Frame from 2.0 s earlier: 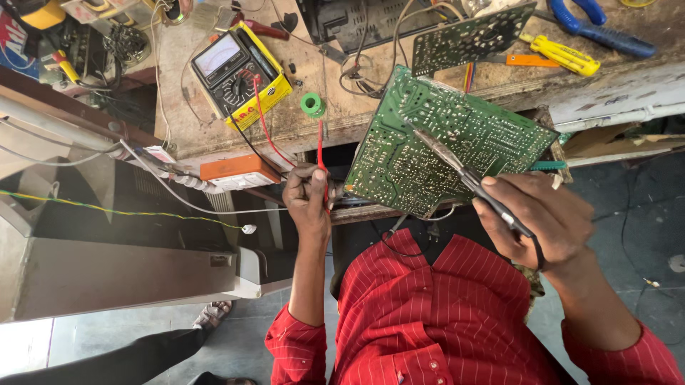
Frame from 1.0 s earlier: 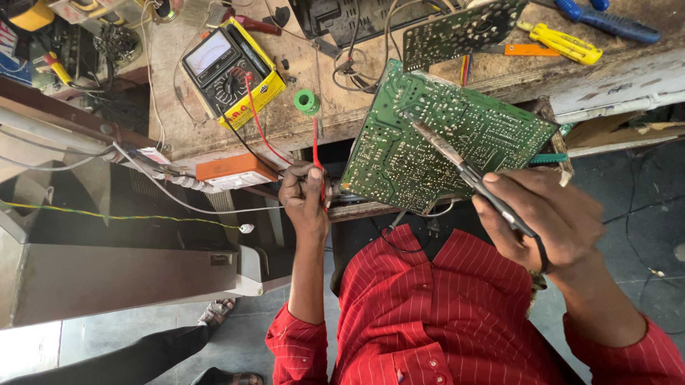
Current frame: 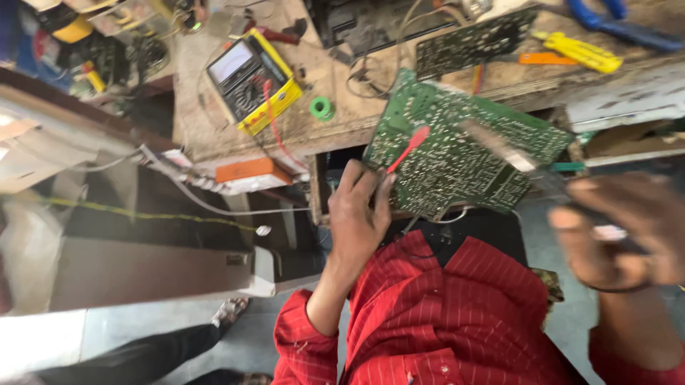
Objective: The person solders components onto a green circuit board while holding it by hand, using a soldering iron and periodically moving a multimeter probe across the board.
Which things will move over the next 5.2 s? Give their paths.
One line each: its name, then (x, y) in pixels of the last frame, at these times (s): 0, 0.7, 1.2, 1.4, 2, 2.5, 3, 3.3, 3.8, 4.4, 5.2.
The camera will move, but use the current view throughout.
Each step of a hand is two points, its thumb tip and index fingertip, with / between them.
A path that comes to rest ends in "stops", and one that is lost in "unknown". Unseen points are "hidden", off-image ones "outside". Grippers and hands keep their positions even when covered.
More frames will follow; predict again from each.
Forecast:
soldering iron with black handle: (544, 178) (511, 164) (505, 162) (511, 156) (506, 159) (511, 160) (512, 159) (526, 124) hidden hidden (555, 150)
red toothbrush: (398, 161) (347, 163) (350, 163) (349, 166) (356, 163) (353, 164) (357, 161) (242, 188) outside outside (358, 168)
left hand: (388, 178)/(383, 175) (346, 174)/(338, 177) (348, 173)/(342, 176) (348, 175)/(339, 177) (354, 174)/(347, 175) (353, 175)/(345, 175) (355, 173)/(347, 172) (233, 197)/(237, 191) outside outside (357, 182)/(352, 180)
right hand: (562, 209)/(583, 183) (533, 173)/(540, 159) (528, 177)/(535, 164) (542, 166)/(545, 154) (531, 175)/(539, 161) (535, 174)/(541, 162) (534, 173)/(541, 160) (516, 151)/(518, 139) (471, 145)/(468, 135) (455, 136)/(452, 126) (588, 159)/(591, 147)

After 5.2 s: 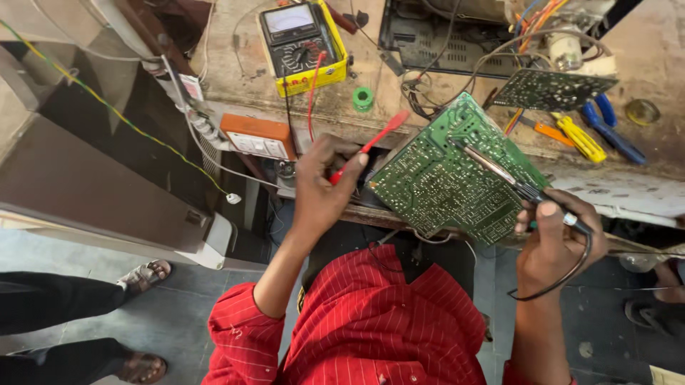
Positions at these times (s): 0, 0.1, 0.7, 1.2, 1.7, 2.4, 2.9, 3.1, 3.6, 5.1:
soldering iron with black handle: (524, 190) (527, 194) (527, 191) (574, 196) (578, 192) (681, 220) outside outside outside (483, 217)
red toothbrush: (368, 147) (383, 149) (417, 143) (416, 152) (427, 170) (351, 151) (355, 147) (352, 147) (347, 154) (401, 146)
left hand: (362, 158)/(356, 155) (377, 159)/(370, 154) (410, 149)/(404, 145) (411, 158)/(405, 154) (422, 178)/(414, 176) (347, 159)/(340, 165) (350, 158)/(345, 163) (348, 160)/(344, 164) (339, 164)/(338, 167) (392, 155)/(387, 150)
right hand: (549, 203)/(549, 197) (551, 209)/(549, 202) (552, 204)/(549, 198) (595, 211)/(586, 204) (612, 214)/(600, 210) outside outside outside (677, 222)/(660, 222) (484, 231)/(502, 219)

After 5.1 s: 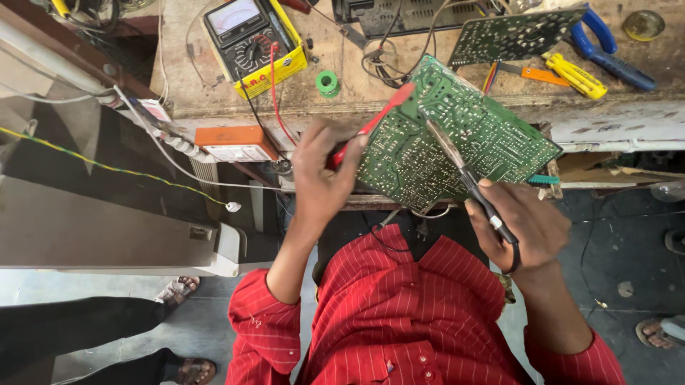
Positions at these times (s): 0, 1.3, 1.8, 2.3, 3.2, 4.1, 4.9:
soldering iron with black handle: (470, 182) (515, 152) (517, 129) (519, 129) (522, 122) (520, 118) (529, 104)
red toothbrush: (368, 127) (350, 138) (354, 137) (352, 139) (353, 142) (352, 141) (369, 123)
left hand: (361, 139)/(354, 134) (346, 147)/(341, 151) (350, 148)/(344, 151) (348, 149)/(342, 152) (349, 151)/(342, 151) (349, 150)/(341, 149) (366, 133)/(356, 131)
right hand: (474, 196)/(490, 181) (538, 169)/(536, 155) (547, 145)/(544, 132) (546, 143)/(546, 131) (553, 132)/(554, 123) (551, 132)/(556, 119) (568, 105)/(561, 103)

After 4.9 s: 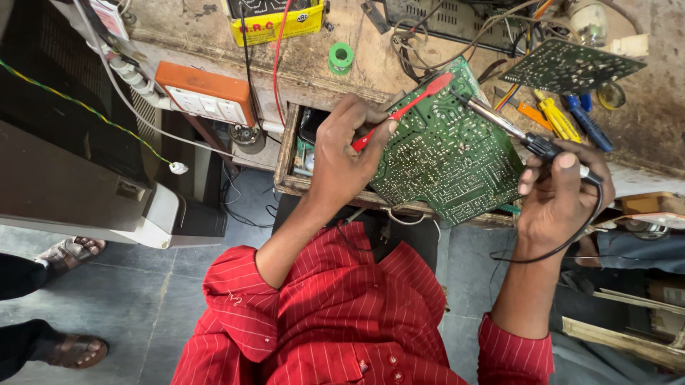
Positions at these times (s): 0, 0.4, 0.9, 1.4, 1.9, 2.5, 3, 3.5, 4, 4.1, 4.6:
soldering iron with black handle: (535, 144) (533, 147) (527, 149) (606, 191) (643, 225) (679, 179) (658, 153) (514, 191) (509, 176) stops
red toothbrush: (398, 114) (402, 113) (403, 108) (403, 126) (372, 103) (368, 118) (367, 127) (366, 126) (368, 126) (371, 126) (399, 120)
left hand: (390, 124)/(381, 119) (394, 121)/(384, 117) (395, 120)/(387, 116) (394, 132)/(386, 130) (364, 113)/(357, 116) (361, 128)/(354, 128) (361, 136)/(352, 138) (359, 138)/(352, 138) (361, 138)/(356, 137) (362, 137)/(358, 137) (390, 130)/(380, 125)
right hand: (572, 156)/(561, 152) (570, 157)/(561, 154) (561, 163)/(550, 158) (642, 214)/(618, 208) (662, 248)/(648, 235) outside (678, 170)/outside (527, 218)/(541, 203) (514, 201)/(533, 186) stops

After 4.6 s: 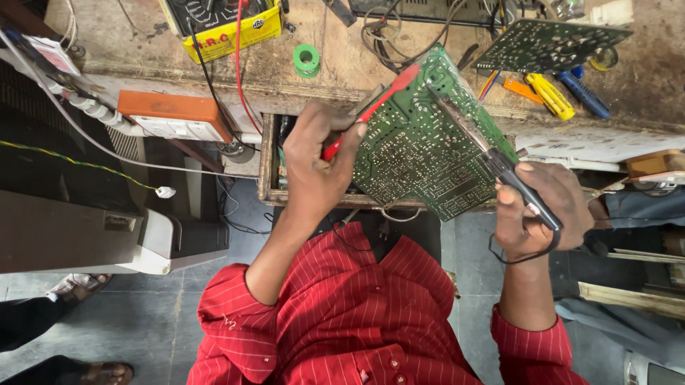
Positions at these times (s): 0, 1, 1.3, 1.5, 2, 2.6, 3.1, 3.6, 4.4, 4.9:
soldering iron with black handle: (495, 161) (554, 177) (518, 170) (517, 167) (495, 171) (560, 174) (529, 141) stops
red toothbrush: (367, 114) (387, 127) (362, 105) (367, 105) (400, 98) (359, 102) (357, 121) (358, 125) stops
left hand: (360, 126)/(347, 123) (381, 137)/(379, 133) (354, 119)/(345, 120) (358, 120)/(345, 119) (390, 110)/(380, 104) (348, 117)/(336, 123) (350, 134)/(340, 130) (352, 136)/(340, 136) stops
right hand: (506, 187)/(528, 167) (580, 214)/(599, 190) (532, 195)/(551, 177) (530, 192)/(546, 175) (500, 195)/(523, 180) (594, 214)/(610, 195) (570, 160)/(560, 149) (568, 152)/(554, 144) (569, 146)/(548, 150) (567, 148)/(546, 153)

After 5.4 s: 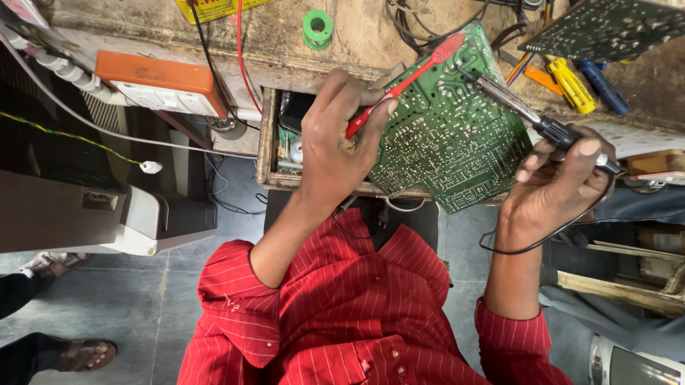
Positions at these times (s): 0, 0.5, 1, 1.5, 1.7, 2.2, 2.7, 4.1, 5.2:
soldering iron with black handle: (549, 128) (548, 132) (553, 133) (593, 146) (571, 147) (550, 154) (532, 165) (551, 143) (543, 138)
red toothbrush: (398, 89) (401, 88) (403, 90) (380, 91) (355, 76) (359, 79) (412, 82) (316, 69) (352, 94)
left hand: (389, 102)/(375, 97) (393, 99)/(378, 96) (394, 99)/(387, 100) (373, 102)/(368, 103) (347, 90)/(336, 94) (349, 95)/(335, 94) (397, 98)/(388, 91) (312, 85)/(300, 94) (345, 112)/(334, 112)
right hand: (597, 144)/(569, 144) (595, 145)/(568, 143) (597, 153)/(571, 147) (636, 174)/(603, 171) (617, 170)/(599, 157) (576, 182)/(588, 168) (539, 190)/(564, 171) (575, 161)/(566, 150) (581, 160)/(562, 156)

